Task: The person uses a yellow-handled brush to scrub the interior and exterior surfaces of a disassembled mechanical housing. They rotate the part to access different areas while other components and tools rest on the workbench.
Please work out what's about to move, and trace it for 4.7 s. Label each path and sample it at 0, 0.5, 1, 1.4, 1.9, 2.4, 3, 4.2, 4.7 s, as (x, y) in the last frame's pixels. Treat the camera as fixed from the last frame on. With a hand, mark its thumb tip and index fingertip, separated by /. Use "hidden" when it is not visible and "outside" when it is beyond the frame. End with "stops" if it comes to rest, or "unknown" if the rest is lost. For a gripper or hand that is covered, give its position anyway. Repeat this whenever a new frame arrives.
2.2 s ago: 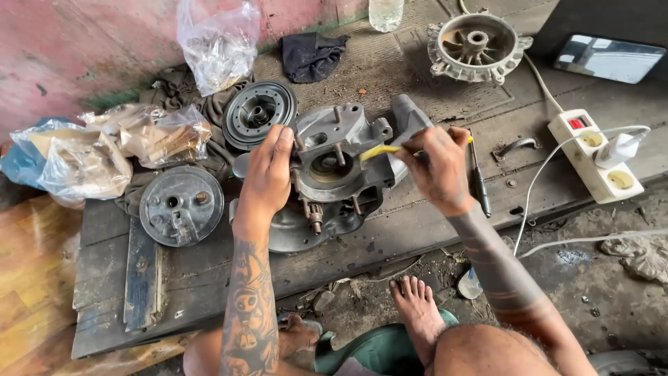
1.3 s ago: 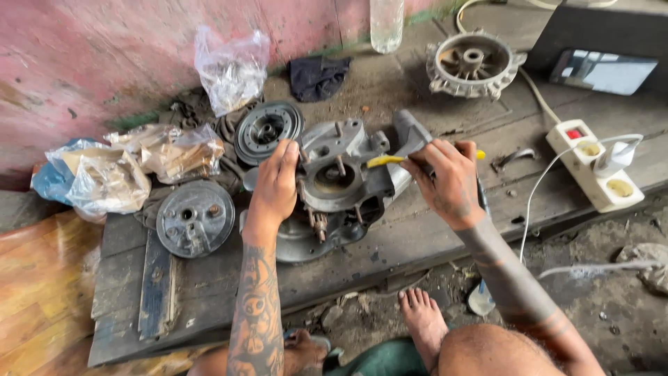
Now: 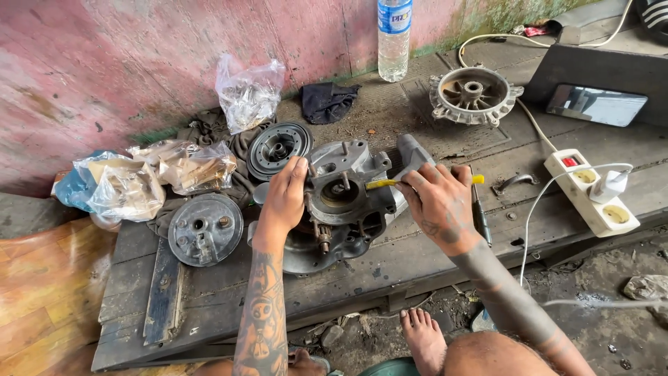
yellow-handled brush: (424, 182) (426, 179) (422, 192) (418, 182) (421, 174) (425, 173) (443, 166) (419, 173) (442, 165)
right hand: (400, 185)/(406, 186) (401, 182)/(410, 184) (402, 201)/(404, 201) (401, 190)/(405, 185) (389, 185)/(399, 181) (398, 179)/(406, 178) (420, 166)/(426, 165) (399, 178)/(402, 177) (419, 167)/(422, 166)

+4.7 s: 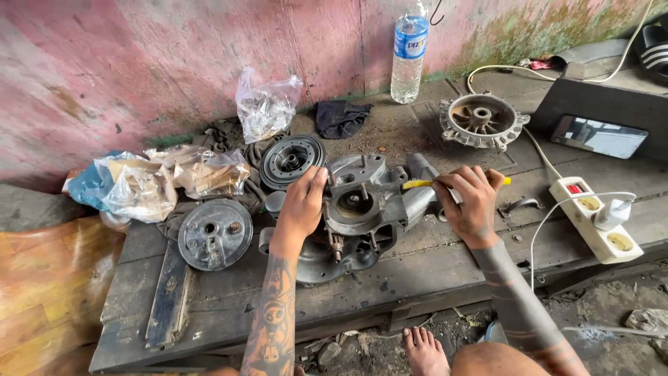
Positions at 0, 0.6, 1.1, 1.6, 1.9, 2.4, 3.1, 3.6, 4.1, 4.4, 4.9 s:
yellow-handled brush: (455, 182) (443, 193) (453, 187) (437, 185) (455, 180) (439, 192) (439, 198) (467, 188) (456, 179) (453, 180) (454, 187)
right hand: (432, 183)/(435, 182) (427, 197)/(428, 193) (434, 188)/(435, 185) (420, 191)/(421, 189) (436, 183)/(439, 179) (414, 197)/(418, 194) (414, 201)/(417, 199) (436, 189)/(441, 190) (428, 181)/(432, 180) (424, 181)/(429, 182) (428, 195)/(428, 193)

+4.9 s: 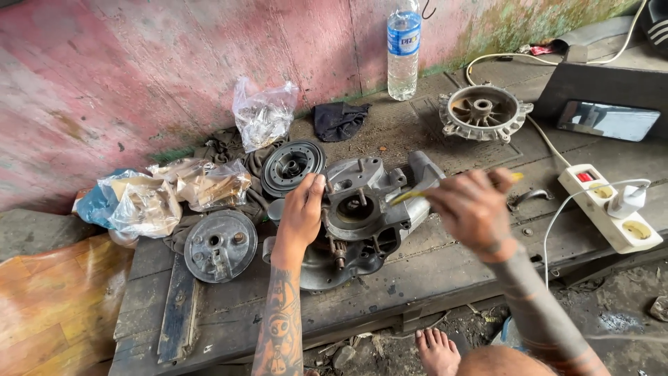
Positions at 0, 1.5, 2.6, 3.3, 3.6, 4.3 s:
yellow-handled brush: (455, 187) (429, 205) (486, 220) (489, 231) (500, 222) (466, 233)
grey metal engine housing: (357, 218) (354, 218) (364, 224) (376, 228) (377, 224) (368, 221)
left hand: (316, 178)/(327, 194) (318, 176)/(329, 187) (346, 195)/(347, 199) (353, 200)/(349, 198) (340, 218)/(326, 197) (316, 265)/(305, 241)
right hand: (429, 196)/(428, 194) (404, 214)/(405, 211) (468, 220)/(465, 215) (468, 230)/(470, 229) (477, 220)/(480, 217) (447, 240)/(445, 234)

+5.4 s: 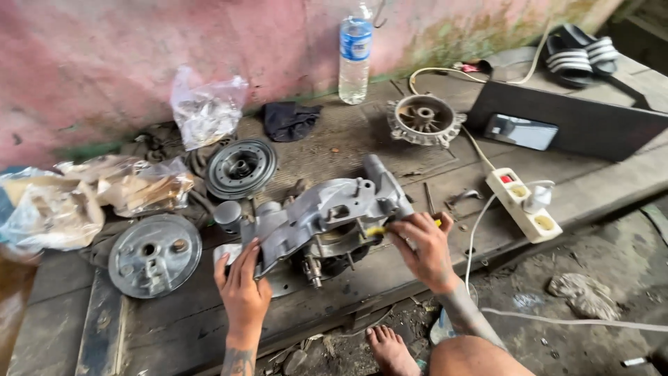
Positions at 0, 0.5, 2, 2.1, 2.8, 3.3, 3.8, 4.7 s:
yellow-handled brush: (402, 227) (422, 211) (412, 232) (406, 227) (364, 248) (375, 248) (366, 250) (416, 246)
right hand: (388, 236)/(388, 228) (405, 217)/(402, 212) (401, 237)/(400, 237) (390, 232)/(388, 231) (350, 252)/(352, 249) (354, 255)/(357, 253) (347, 253)/(346, 247) (410, 257)/(397, 253)

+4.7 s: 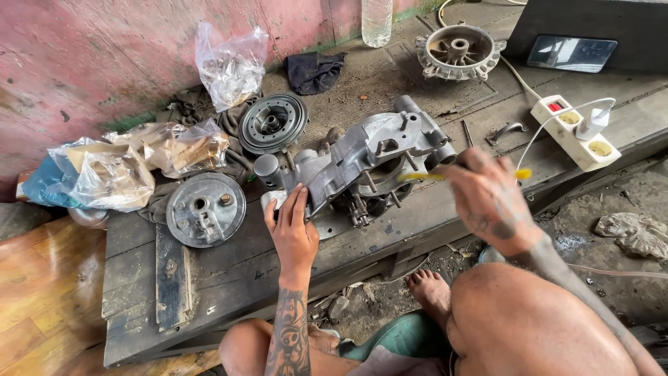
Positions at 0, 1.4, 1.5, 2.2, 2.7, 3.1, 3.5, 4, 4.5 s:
yellow-handled brush: (462, 174) (416, 187) (419, 185) (413, 206) (414, 198) (426, 190) (434, 186) (419, 186) (419, 188)
right hand: (457, 186)/(443, 183) (415, 192)/(431, 201) (421, 194)/(432, 195) (412, 203)/(403, 214) (414, 216)/(415, 200) (430, 200)/(429, 190) (431, 189)/(423, 171) (416, 191)/(406, 173) (429, 193)/(410, 195)

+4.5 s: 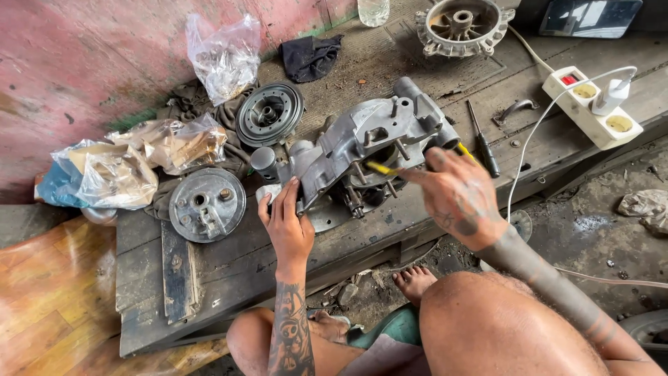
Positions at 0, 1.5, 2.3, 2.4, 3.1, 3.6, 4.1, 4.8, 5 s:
yellow-handled brush: (413, 176) (414, 74) (406, 89) (405, 76) (401, 79) (404, 84) (402, 97) (414, 80) (411, 77)
left hand: (292, 207)/(299, 181) (298, 225)/(270, 194) (290, 211)/(270, 186) stops
right hand: (423, 181)/(404, 183) (403, 87)/(405, 81) (396, 100)/(405, 93) (399, 88)/(410, 83) (385, 90)/(404, 87) (384, 106)/(390, 101) (386, 110)/(394, 107) (403, 87)/(408, 84) (398, 86)/(407, 86)

